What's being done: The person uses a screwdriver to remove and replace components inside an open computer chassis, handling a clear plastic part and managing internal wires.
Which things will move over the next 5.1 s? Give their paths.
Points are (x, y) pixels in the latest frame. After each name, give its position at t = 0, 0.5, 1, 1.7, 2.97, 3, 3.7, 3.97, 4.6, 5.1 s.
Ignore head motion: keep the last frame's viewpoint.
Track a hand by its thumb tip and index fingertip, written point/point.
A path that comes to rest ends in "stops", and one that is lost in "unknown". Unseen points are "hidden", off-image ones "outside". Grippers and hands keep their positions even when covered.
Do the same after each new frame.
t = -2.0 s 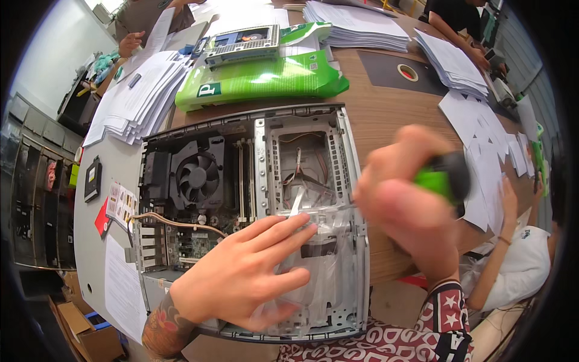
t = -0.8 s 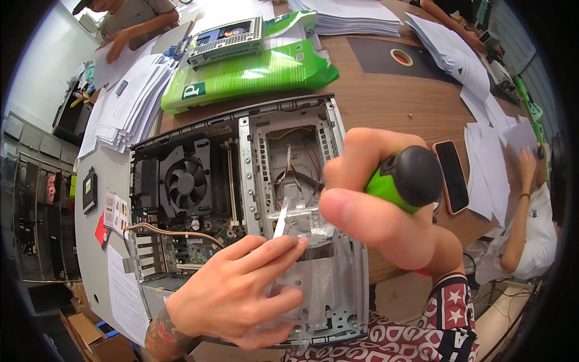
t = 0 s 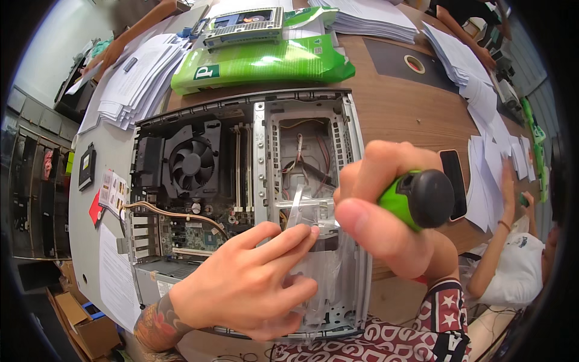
green and black screwdriver: (414, 199) (416, 187) (469, 193) (401, 183) (376, 166) (383, 160) (378, 175) (364, 191) (371, 180) (474, 126)
clear plastic blister package: (317, 261) (319, 263) (321, 233) (280, 189) (254, 179) (255, 179) (232, 208) (224, 224) (258, 209) (267, 254)
left hand: (293, 310)/(291, 286) (306, 307)/(348, 277) (300, 268)/(338, 259) (255, 207)/(231, 158) (188, 170)/(247, 174) (191, 174)/(247, 176) (211, 227)/(233, 183) (203, 232)/(226, 189) (231, 252)/(232, 209) (235, 283)/(246, 275)
right hand: (339, 206)/(373, 209) (343, 190)/(371, 207) (414, 197)/(432, 203) (328, 192)/(345, 157) (305, 172)/(311, 150) (311, 166)/(317, 146) (302, 185)/(317, 179) (300, 207)/(317, 194) (328, 213)/(340, 203) (415, 139)/(420, 118)

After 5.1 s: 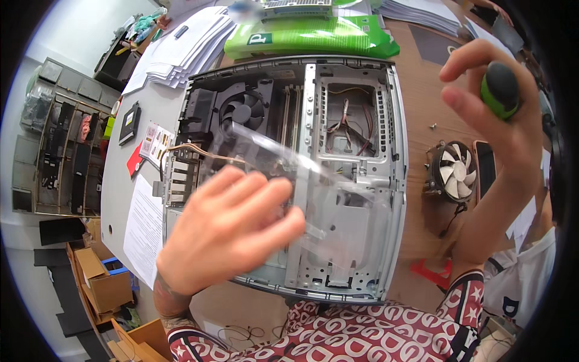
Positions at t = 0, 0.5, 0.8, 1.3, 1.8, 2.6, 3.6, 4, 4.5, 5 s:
green and black screwdriver: (499, 91) (522, 103) (512, 103) (523, 105) (499, 106) (499, 108) (530, 130) (534, 129) (527, 119) (527, 128)
clear plastic blister package: (303, 199) (311, 240) (318, 242) (330, 225) (341, 212) (345, 211) (339, 224) (340, 216) (340, 222) (344, 218)
left hand: (266, 227)/(280, 217) (300, 278)/(327, 250) (356, 290)/(348, 255) (330, 302)/(321, 255) (348, 299)/(328, 249) (333, 288)/(340, 262) (335, 318)/(339, 292) (348, 314)/(342, 277) (332, 296)/(356, 288) (339, 293)/(353, 273)
right hand: (448, 97)/(452, 80) (463, 87)/(471, 80) (456, 92)/(465, 88) (466, 84)/(477, 88) (446, 86)/(461, 96) (448, 87)/(467, 96) (479, 102)/(493, 109) (481, 103)/(494, 107) (474, 95)/(486, 101) (467, 107)/(479, 105)

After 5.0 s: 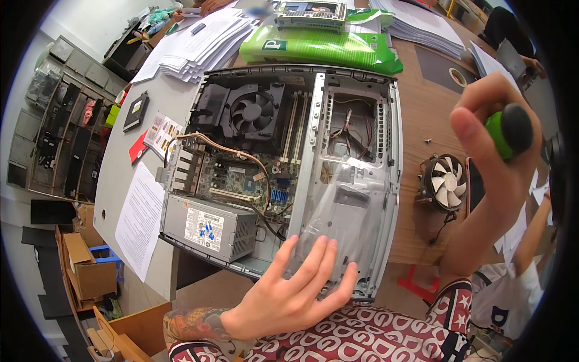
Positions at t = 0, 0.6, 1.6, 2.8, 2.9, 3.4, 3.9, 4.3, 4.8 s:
green and black screwdriver: (508, 132) (386, 167) (368, 170) (361, 169) (360, 171) (383, 160) (426, 173) (419, 195) (437, 183)
clear plastic blister package: (342, 215) (338, 211) (340, 213) (334, 214) (333, 210) (344, 212) (371, 229) (376, 238) (353, 265)
left hand: (332, 287)/(347, 268) (352, 294)/(358, 261) (321, 302)/(337, 289) (333, 297)/(336, 255) (333, 299)/(333, 256) (332, 289)/(329, 250) (330, 278)/(339, 254) (325, 275)/(343, 258) (305, 249)/(325, 240)
right hand: (454, 114)/(467, 114) (368, 188)/(374, 163) (356, 192)/(365, 158) (356, 187)/(365, 157) (354, 190)/(360, 157) (366, 180)/(379, 144) (402, 193)/(414, 148) (398, 216)/(411, 185) (409, 199)/(425, 166)

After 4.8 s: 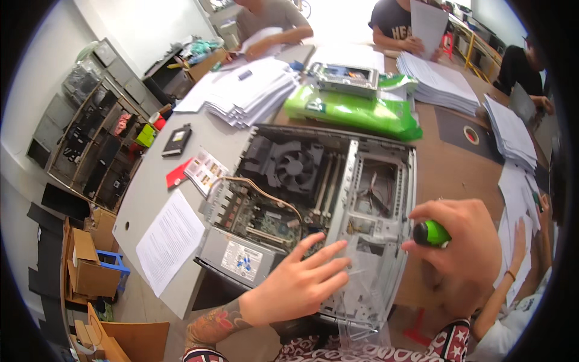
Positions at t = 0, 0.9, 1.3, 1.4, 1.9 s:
green and black screwdriver: (432, 233) (486, 214) (492, 219) (494, 225) (416, 236)
clear plastic blister package: (364, 299) (355, 287) (354, 289) (356, 287) (356, 279)
left hand: (326, 284)/(343, 278) (347, 331)/(356, 325) (356, 333)/(338, 332) (354, 329)/(346, 327) (349, 319)/(374, 308)
right hand: (410, 246)/(424, 221) (496, 212)/(483, 216) (507, 212)/(492, 223) (504, 222)/(486, 232) (382, 247)/(396, 251)

